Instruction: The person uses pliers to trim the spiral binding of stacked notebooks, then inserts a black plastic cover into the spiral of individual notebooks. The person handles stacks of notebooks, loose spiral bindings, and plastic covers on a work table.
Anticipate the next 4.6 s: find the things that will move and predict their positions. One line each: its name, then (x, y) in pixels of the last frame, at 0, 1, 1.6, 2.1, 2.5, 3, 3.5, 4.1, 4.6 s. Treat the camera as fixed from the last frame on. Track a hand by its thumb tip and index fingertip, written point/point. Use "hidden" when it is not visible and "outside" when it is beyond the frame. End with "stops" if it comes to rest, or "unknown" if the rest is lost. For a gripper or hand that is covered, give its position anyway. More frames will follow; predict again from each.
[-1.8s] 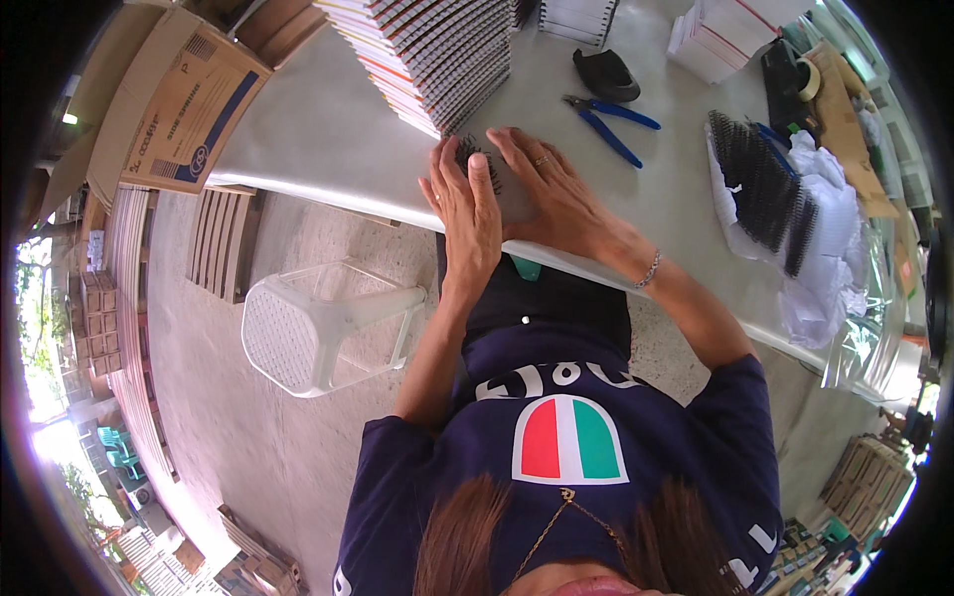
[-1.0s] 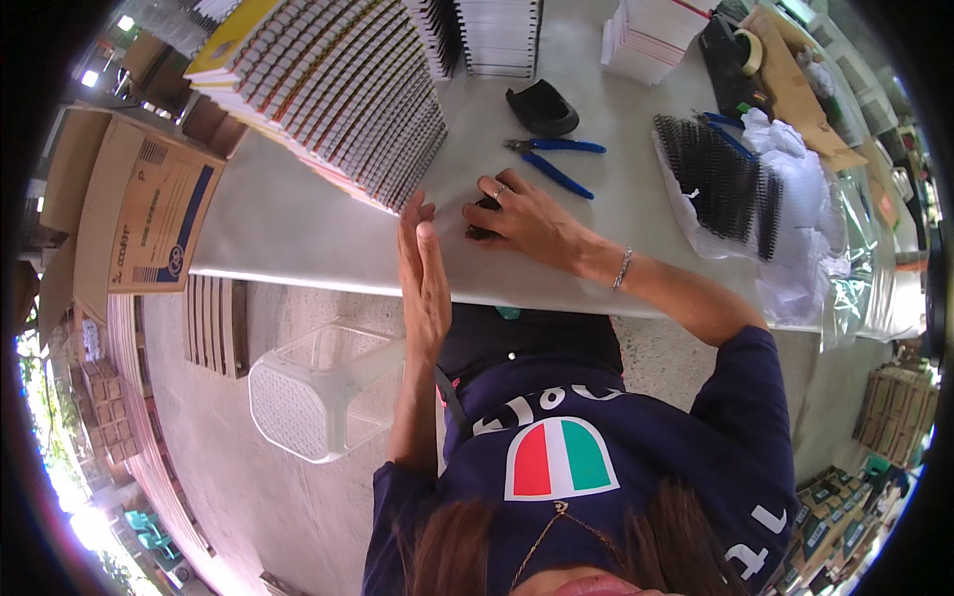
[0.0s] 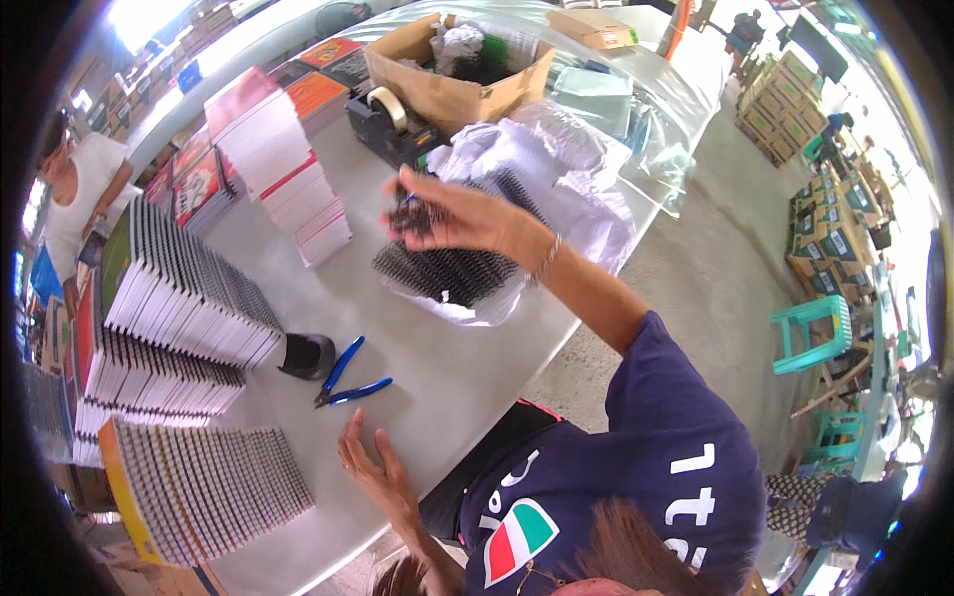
blue-handled cutting pliers: (343, 381) (343, 381) (343, 381) (334, 381) (332, 388) (254, 498) (215, 542) (218, 546) (231, 549)
left hand: (379, 432)/(357, 413) (388, 433)/(376, 416) (387, 434)/(374, 419) (387, 437)/(377, 422) (338, 592)/(332, 585) outside/(133, 559) (147, 551)/(138, 493) stops
right hand: (410, 169)/(389, 194) (447, 52)/(458, 39) (328, 394)/(306, 356) (346, 397)/(310, 339) (346, 391)/(331, 362) (269, 496)/(237, 458) (240, 526)/(186, 504) (241, 530)/(193, 506) (257, 530)/(205, 504)

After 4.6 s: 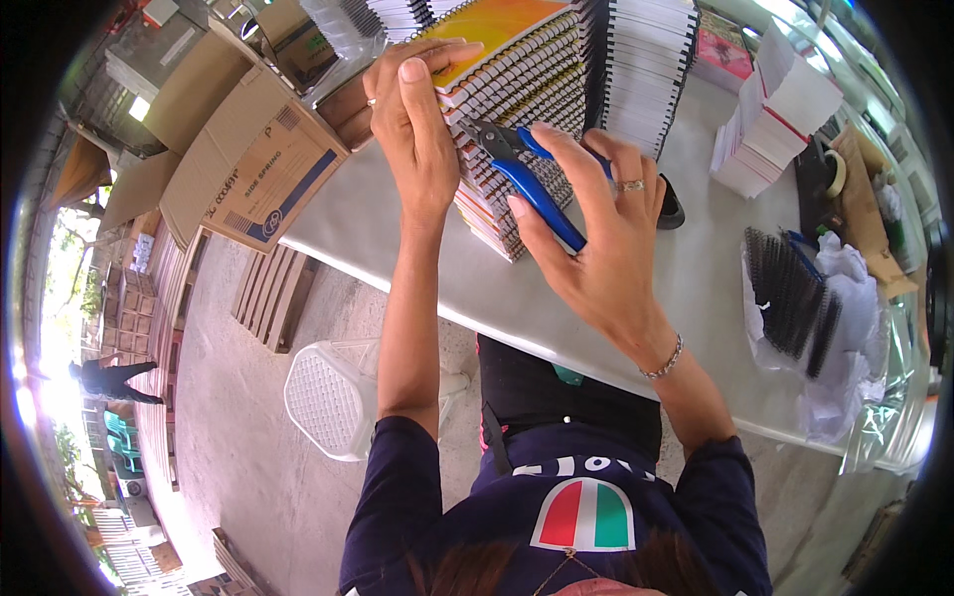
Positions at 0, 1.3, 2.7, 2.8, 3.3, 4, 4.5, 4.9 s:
blue-handled cutting pliers: (529, 171) (533, 201) (549, 218) (548, 224) (552, 227) (544, 237) stops
left hand: (405, 65)/(472, 50) (383, 64)/(432, 52) (383, 61)/(429, 44) (381, 66)/(426, 49) (389, 68)/(414, 44) (381, 58)/(430, 40) (377, 55)/(434, 36) (393, 50)/(446, 34)
right hand: (526, 202)/(548, 131) (512, 212)/(520, 172) (521, 227)/(534, 186) (518, 236)/(544, 184) (522, 235)/(540, 197) (519, 247)/(544, 203) (519, 253)/(545, 208) (518, 253)/(533, 215)

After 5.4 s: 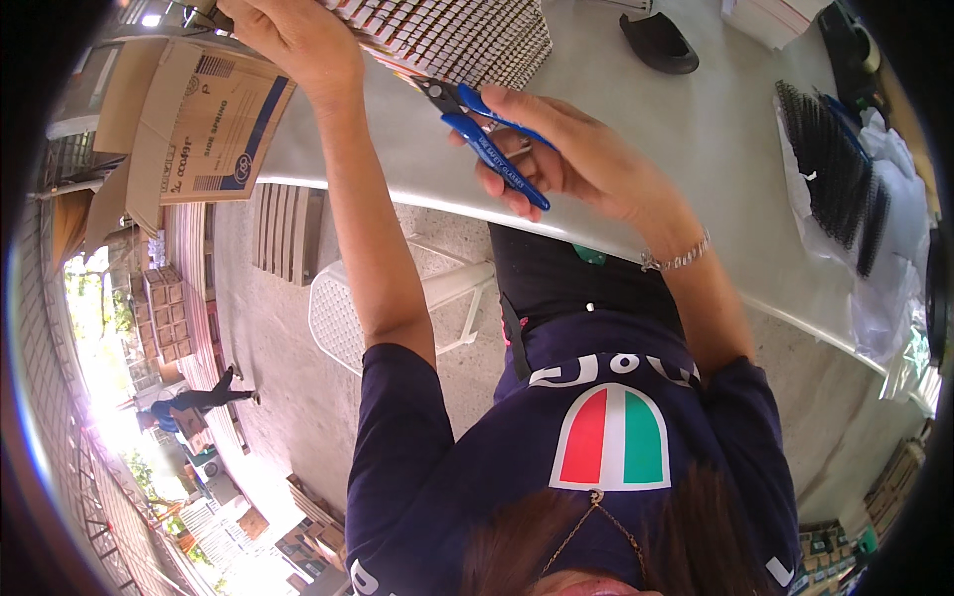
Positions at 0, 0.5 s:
blue-handled cutting pliers: (484, 130) (481, 95)
right hand: (480, 126)/(477, 133) (466, 122)/(481, 96)

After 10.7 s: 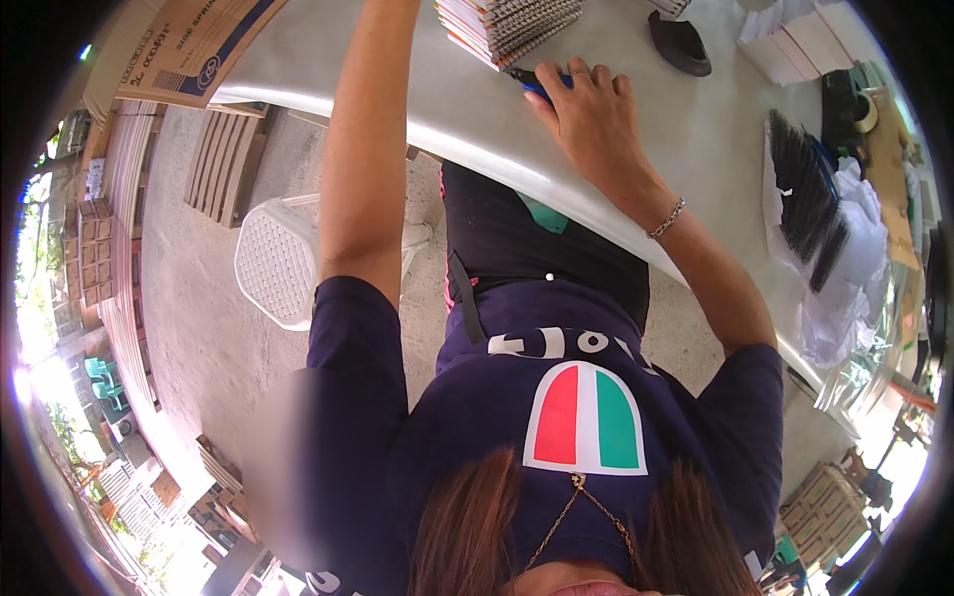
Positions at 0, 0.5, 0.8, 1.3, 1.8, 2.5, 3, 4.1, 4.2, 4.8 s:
blue-handled cutting pliers: (537, 83) (535, 87) (533, 87) (631, 75) (673, 101) stops
stack of yellow spiral notebooks: (504, 22) (504, 22) (504, 22) (504, 22) outside outside outside outside stops
right hand: (533, 96)/(552, 77) (532, 102)/(554, 81) (524, 103)/(551, 82) (604, 73)/(633, 73) (543, 31)/(565, 16) (490, 32)/(509, 10) outside (644, 27)/(622, 20) (720, 42)/(691, 26) unknown

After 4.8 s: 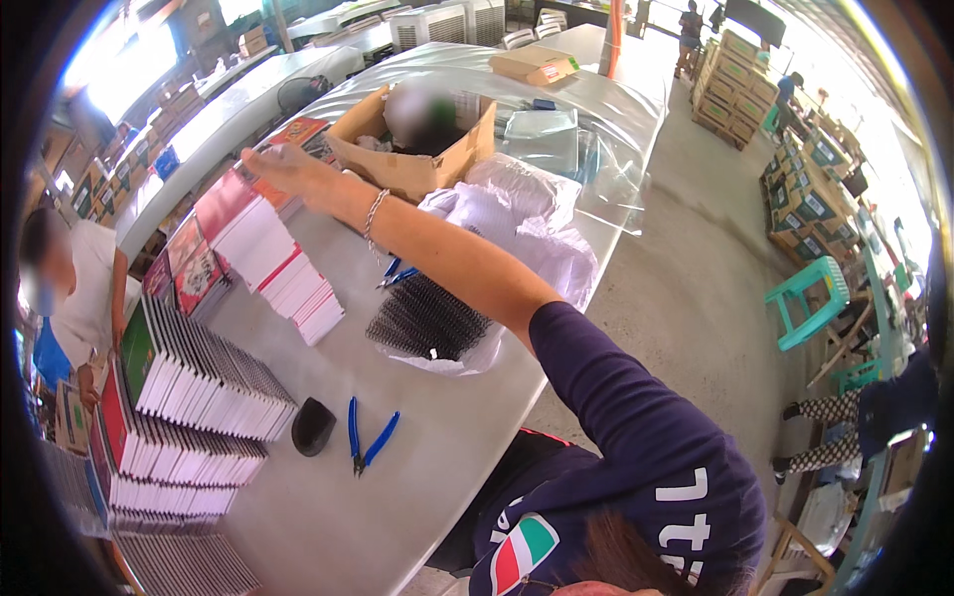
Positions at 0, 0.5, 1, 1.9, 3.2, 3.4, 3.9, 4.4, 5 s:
pink unbound notebook: (227, 203) (227, 203) (217, 196) (363, 512) (359, 516) stops
black spiral binding coil: hidden hidden hidden (506, 247) (387, 451) (390, 448) (392, 440) (393, 438) (396, 448)
left hand: (221, 549)/(203, 576) outside (267, 580)/(239, 576) (360, 512)/(358, 496) (392, 475)/(368, 487) (395, 474)/(370, 489) (393, 478)/(368, 487) (393, 480)/(368, 487) (383, 484)/(361, 484)
right hand: (244, 154)/(255, 163) (266, 170)/(269, 168) (249, 168)/(255, 165) (522, 251)/(532, 246) (388, 463)/(374, 459) (392, 461)/(377, 458) (396, 454)/(380, 458) (396, 458)/(370, 457) (389, 468)/(382, 460)

